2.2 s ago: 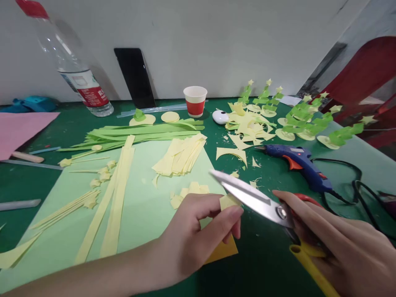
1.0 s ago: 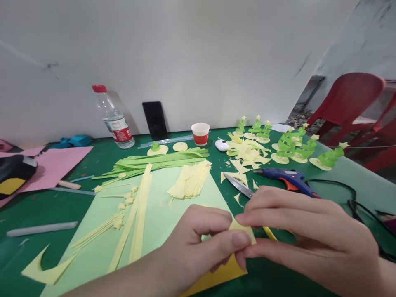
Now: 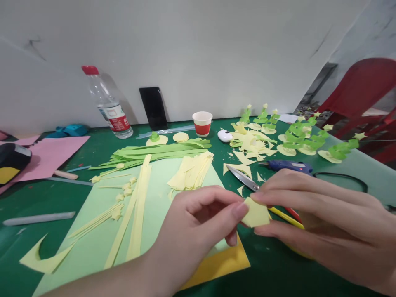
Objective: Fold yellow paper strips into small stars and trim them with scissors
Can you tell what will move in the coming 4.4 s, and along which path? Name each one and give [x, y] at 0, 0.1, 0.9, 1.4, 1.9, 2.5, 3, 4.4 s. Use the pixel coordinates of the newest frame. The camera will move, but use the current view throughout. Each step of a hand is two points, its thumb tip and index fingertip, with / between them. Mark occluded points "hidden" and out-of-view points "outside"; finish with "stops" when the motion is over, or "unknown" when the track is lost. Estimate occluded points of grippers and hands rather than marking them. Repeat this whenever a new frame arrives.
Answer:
folded yellow paper pentagon: [256, 214] [256, 214] [253, 217] [257, 210] [255, 212] [252, 206] [252, 204] [248, 202]
left hand: [246, 207]/[248, 223] [245, 207]/[248, 224] [254, 213]/[240, 232] [250, 209]/[251, 248] [254, 219]/[263, 245] [247, 210]/[248, 235] [245, 206]/[246, 233] [245, 204]/[239, 224]
right hand: [241, 209]/[254, 217] [248, 209]/[253, 215] [257, 213]/[239, 207] [264, 209]/[250, 203] [275, 222]/[245, 206] [250, 200]/[251, 200] [251, 198]/[249, 200] [248, 193]/[245, 202]

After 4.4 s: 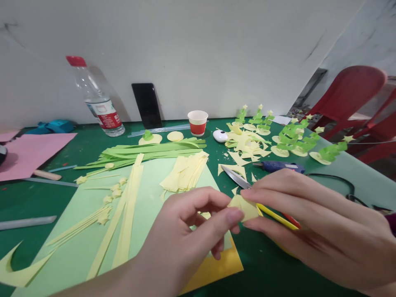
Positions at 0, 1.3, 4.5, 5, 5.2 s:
folded yellow paper pentagon: [244, 209] [246, 215] [211, 230] stops
left hand: [240, 210]/[233, 232] [238, 210]/[228, 241] [128, 203]/[110, 218] [134, 197]/[129, 207] [133, 184]/[132, 176]
right hand: [244, 199]/[240, 209] [241, 210]/[244, 212] [214, 216]/[231, 238] stops

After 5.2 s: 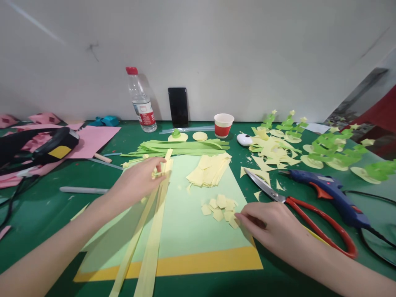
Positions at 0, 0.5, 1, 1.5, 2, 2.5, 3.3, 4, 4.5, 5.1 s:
long yellow paper strip: [157, 224] [158, 217] [188, 222] [214, 234] [217, 227] [236, 211] [225, 207] [227, 223] [235, 193] [228, 217]
left hand: [168, 172]/[165, 166] [172, 168]/[175, 167] [193, 169]/[195, 168] [249, 178]/[254, 189] [243, 187]/[271, 205] [254, 182]/[265, 182] [250, 179]/[234, 195] [257, 188]/[237, 213] [249, 191]/[246, 225] [251, 185]/[249, 224]
right hand: [239, 212]/[254, 236] [238, 213]/[256, 232] [232, 205]/[225, 210] [235, 199]/[239, 209] [245, 195]/[257, 208] [252, 192]/[266, 191] [246, 194]/[256, 209] [245, 203]/[256, 205] [247, 201]/[258, 206] [255, 200]/[265, 207]

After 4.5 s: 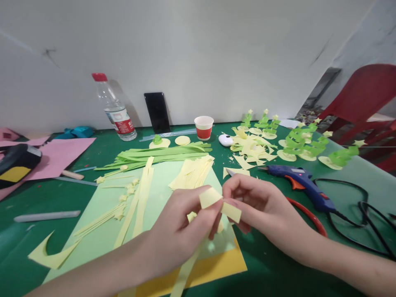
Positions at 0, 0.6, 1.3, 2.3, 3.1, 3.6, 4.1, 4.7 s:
long yellow paper strip: [212, 200] [203, 227] [221, 205] [230, 229] [250, 220] [252, 222] [244, 215] [238, 208]
left hand: [219, 199]/[215, 237] [220, 192]/[217, 236] [220, 211]/[219, 243] [204, 192]/[224, 197] [219, 199]/[221, 196] [233, 214]/[241, 196] [227, 202]/[229, 202] [225, 206]/[229, 202]
right hand: [217, 210]/[227, 214] [223, 208]/[229, 217] [214, 215]/[228, 216] [226, 200]/[230, 207] [218, 200]/[231, 209] [216, 214]/[232, 212] [227, 200]/[237, 216] [237, 206]/[249, 218]

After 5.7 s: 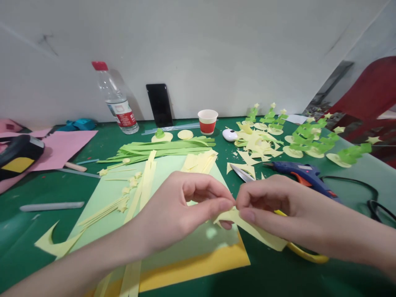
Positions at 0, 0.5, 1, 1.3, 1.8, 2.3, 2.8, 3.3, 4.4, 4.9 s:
long yellow paper strip: [249, 228] [248, 233] [253, 223] [252, 240] [246, 234] [241, 230] [242, 233] [245, 232] [240, 232] [237, 233]
left hand: [235, 204]/[237, 217] [239, 209]/[229, 199] [240, 200]/[231, 221] [241, 211]/[226, 248] [236, 201]/[221, 230] [226, 198]/[218, 236] [224, 198]/[221, 234] [220, 193]/[217, 228] [239, 207]/[227, 236] [239, 208]/[225, 237]
right hand: [235, 215]/[249, 241] [232, 219]/[258, 240] [239, 207]/[255, 230] [231, 210]/[253, 240] [231, 197]/[247, 223] [230, 205]/[254, 227] [226, 205]/[254, 236] [224, 203]/[242, 231] [230, 200]/[259, 230] [231, 221]/[249, 231]

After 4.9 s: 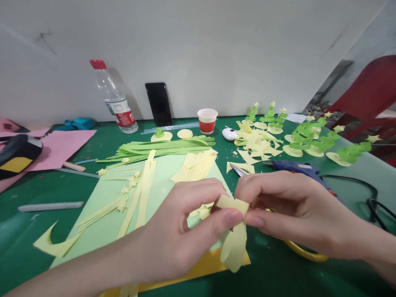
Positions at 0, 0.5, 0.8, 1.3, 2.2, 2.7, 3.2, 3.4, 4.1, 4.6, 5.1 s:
long yellow paper strip: [238, 233] [248, 245] [246, 233] [238, 224] [249, 221] [252, 232] [253, 221] [251, 227] [252, 226] [250, 222] [246, 217]
left hand: [239, 208]/[225, 236] [247, 220]/[223, 246] [239, 210]/[226, 248] [232, 197]/[223, 224] [225, 195]/[232, 232] [230, 200]/[233, 213] [221, 193]/[241, 207] [233, 197]/[233, 214] [234, 191]/[233, 212] [233, 186]/[231, 207] [235, 198]/[229, 222]
right hand: [231, 220]/[250, 231] [226, 204]/[265, 234] [236, 191]/[268, 231] [234, 207]/[245, 225] [226, 199]/[239, 210] [234, 211]/[239, 222] [234, 207]/[246, 219] [226, 211]/[241, 218] [222, 198]/[241, 220] [220, 197]/[243, 216] [237, 184]/[255, 220]

